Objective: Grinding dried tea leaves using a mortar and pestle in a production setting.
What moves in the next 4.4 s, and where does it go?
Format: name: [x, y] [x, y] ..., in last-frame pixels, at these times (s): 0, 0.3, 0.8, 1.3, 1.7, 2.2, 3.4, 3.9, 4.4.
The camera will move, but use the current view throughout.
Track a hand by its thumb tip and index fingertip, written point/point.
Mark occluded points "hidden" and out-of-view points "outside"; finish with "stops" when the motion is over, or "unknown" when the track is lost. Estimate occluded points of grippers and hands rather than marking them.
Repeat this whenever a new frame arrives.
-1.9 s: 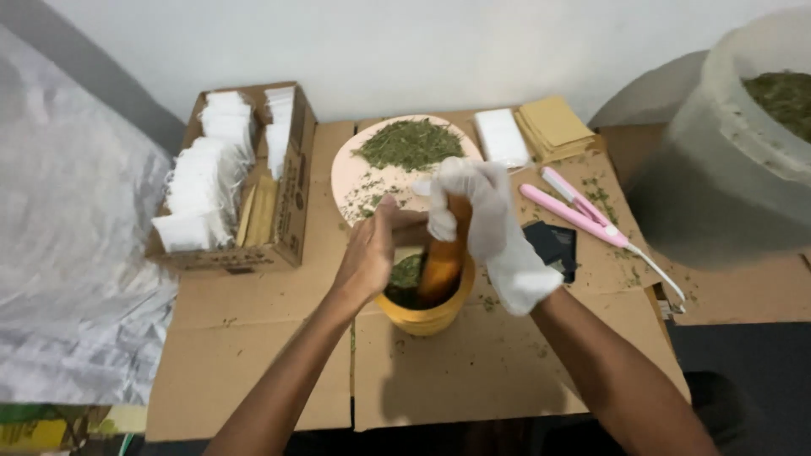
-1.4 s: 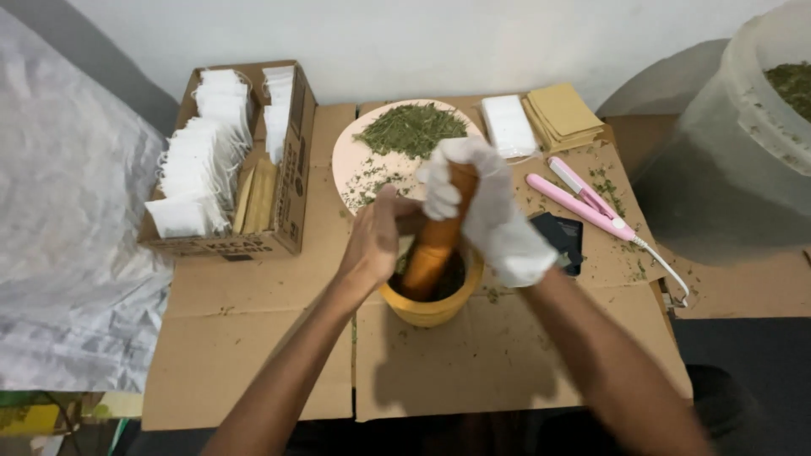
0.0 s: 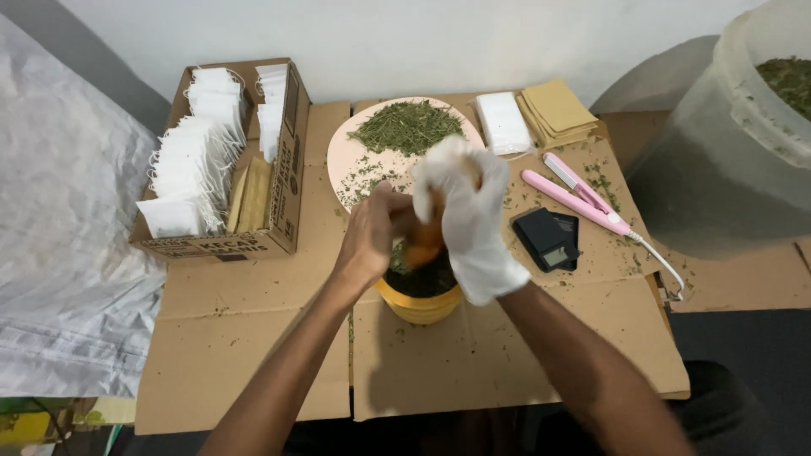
wooden pestle: [438, 218] [438, 226] [426, 225] [440, 224] [462, 233] [458, 242] [421, 223] [415, 220] [437, 232]
left hand: [386, 193]/[427, 217] [387, 187]/[435, 203] [387, 191]/[414, 237] [390, 191]/[437, 213] [391, 183]/[439, 203] [387, 184]/[437, 207] [389, 184]/[419, 210] [387, 198]/[411, 227] [389, 182]/[433, 202]
right hand: [428, 160]/[435, 184] [462, 146]/[456, 175] [438, 153]/[418, 179] [430, 167]/[427, 193] [448, 182]/[438, 218] [471, 153]/[452, 201] [394, 126]/[391, 164] [383, 198]/[383, 216] [453, 146]/[438, 182]

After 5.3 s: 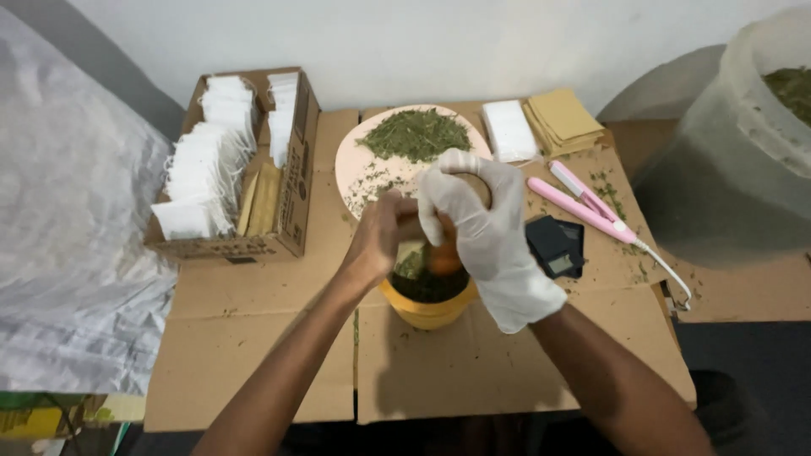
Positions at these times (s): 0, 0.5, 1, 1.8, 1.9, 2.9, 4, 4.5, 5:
wooden pestle: [452, 231] [442, 213] [439, 226] [433, 215] [430, 218] [434, 220] [456, 220] [440, 212] [447, 216]
left hand: [400, 198]/[440, 217] [397, 189]/[444, 201] [406, 188]/[441, 199] [408, 195]/[429, 199] [405, 183]/[437, 209] [403, 212]/[407, 219] [399, 199]/[429, 213] [397, 192]/[433, 208] [396, 189]/[437, 203]
right hand: [423, 171]/[427, 197] [466, 131]/[440, 184] [435, 132]/[423, 177] [360, 186]/[385, 220] [357, 182]/[386, 214] [381, 156]/[398, 213] [413, 144]/[420, 201] [452, 132]/[436, 162] [418, 147]/[423, 194]

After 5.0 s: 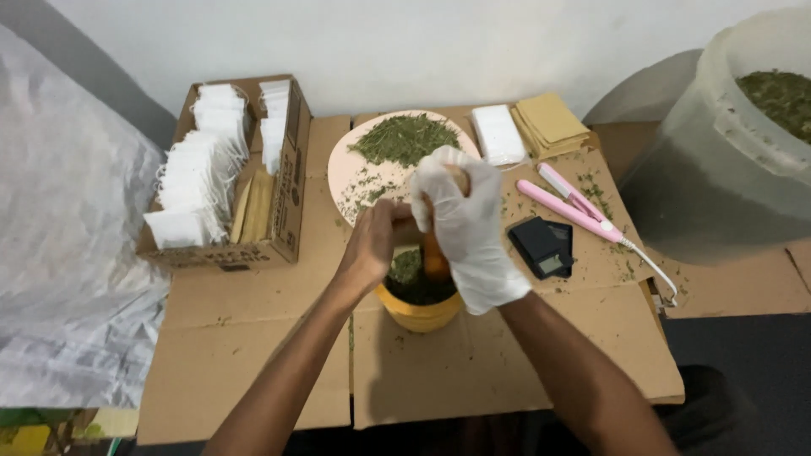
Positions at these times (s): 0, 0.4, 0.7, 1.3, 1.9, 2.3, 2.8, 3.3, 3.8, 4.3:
wooden pestle: [441, 228] [426, 234] [441, 235] [440, 231] [440, 242] [429, 241] [435, 249] [464, 244] [426, 228] [407, 240]
left hand: [392, 202]/[432, 215] [390, 217]/[412, 240] [399, 208]/[408, 249] [386, 206]/[436, 217] [382, 207]/[430, 213] [387, 209]/[433, 221] [380, 205]/[431, 213] [385, 209]/[437, 215] [396, 202]/[432, 220] [392, 212]/[414, 228]
right hand: [412, 162]/[418, 207] [427, 165]/[413, 197] [402, 184]/[399, 215] [471, 151]/[450, 183] [459, 158]/[442, 197] [433, 173]/[422, 217] [445, 166]/[427, 207] [463, 193]/[455, 216] [446, 141]/[430, 177] [348, 228]/[349, 234]

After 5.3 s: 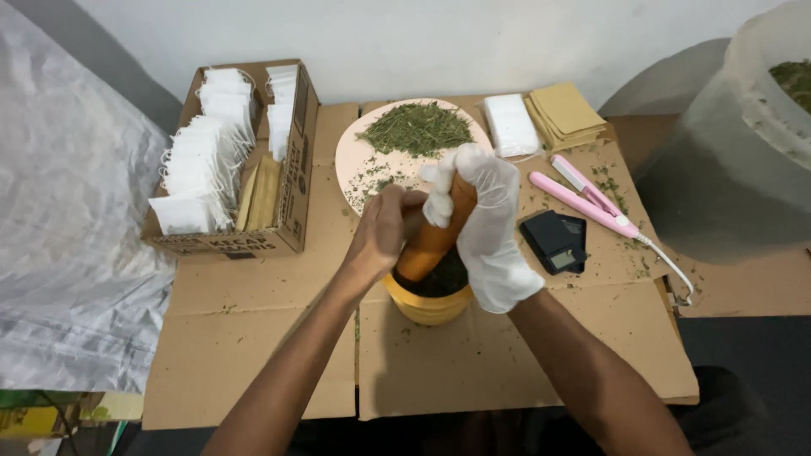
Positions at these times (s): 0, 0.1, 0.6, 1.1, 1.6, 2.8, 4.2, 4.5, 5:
wooden pestle: [438, 229] [447, 236] [443, 209] [444, 223] [426, 224] [441, 207] [456, 216] [454, 223] [457, 229]
left hand: [403, 187]/[443, 198] [399, 187]/[444, 197] [397, 188]/[444, 201] [406, 190]/[447, 204] [400, 196]/[423, 225] [403, 186]/[442, 202] [403, 183]/[449, 198] [406, 189]/[451, 201] [396, 195]/[429, 208]
right hand: [462, 151]/[440, 190] [465, 151]/[447, 196] [468, 123]/[444, 166] [450, 129]/[438, 162] [381, 186]/[387, 215] [467, 116]/[445, 153] [459, 137]/[455, 161] [441, 164]/[441, 195] [415, 172]/[416, 212]

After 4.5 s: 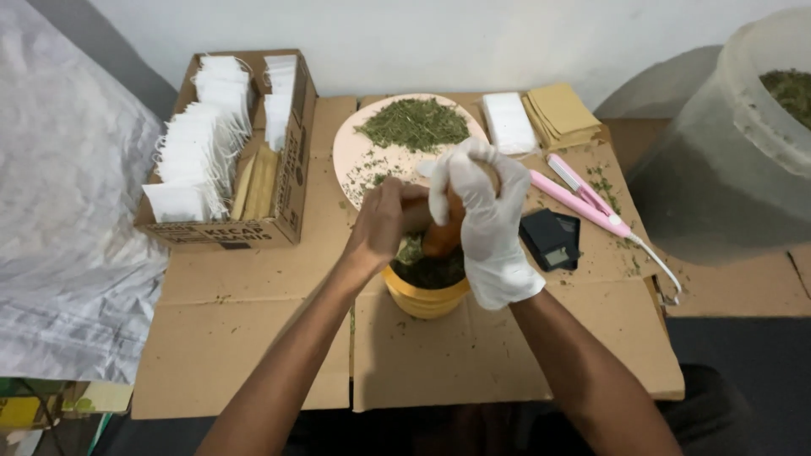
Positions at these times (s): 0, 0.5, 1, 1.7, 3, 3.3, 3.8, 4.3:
wooden pestle: [456, 213] [459, 218] [459, 209] [450, 209] [447, 209] [450, 236] [457, 214] [470, 229]
left hand: [407, 180]/[450, 194] [397, 186]/[428, 200] [425, 162]/[462, 193] [398, 189]/[454, 198] [383, 162]/[426, 187] [418, 205]/[441, 204] [393, 187]/[450, 211] [392, 185]/[441, 199]
right hand: [445, 154]/[444, 184] [420, 160]/[420, 201] [422, 153]/[419, 194] [489, 120]/[464, 132] [438, 123]/[425, 180] [443, 160]/[436, 218] [476, 145]/[458, 183] [474, 137]/[459, 187]

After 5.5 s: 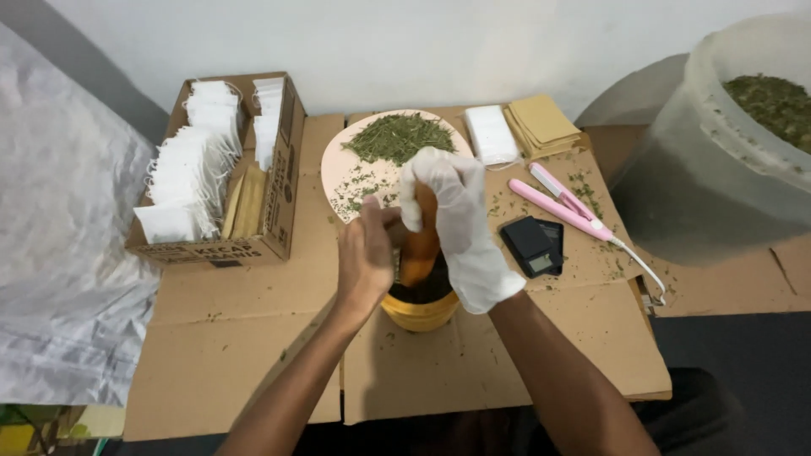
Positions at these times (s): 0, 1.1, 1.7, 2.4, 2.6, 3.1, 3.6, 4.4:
wooden pestle: [422, 231] [432, 221] [451, 224] [427, 234] [413, 230] [452, 248] [432, 222] [443, 234]
left hand: [375, 198]/[428, 218] [364, 201]/[421, 216] [363, 199]/[423, 212] [359, 197]/[411, 211] [351, 190]/[387, 225] [385, 199]/[439, 217] [392, 198]/[434, 222] [379, 200]/[412, 182]
right hand: [406, 157]/[400, 206] [420, 161]/[419, 204] [437, 152]/[435, 212] [394, 184]/[395, 235] [372, 169]/[383, 223] [463, 173]/[445, 232] [461, 130]/[433, 166] [451, 153]/[438, 194]

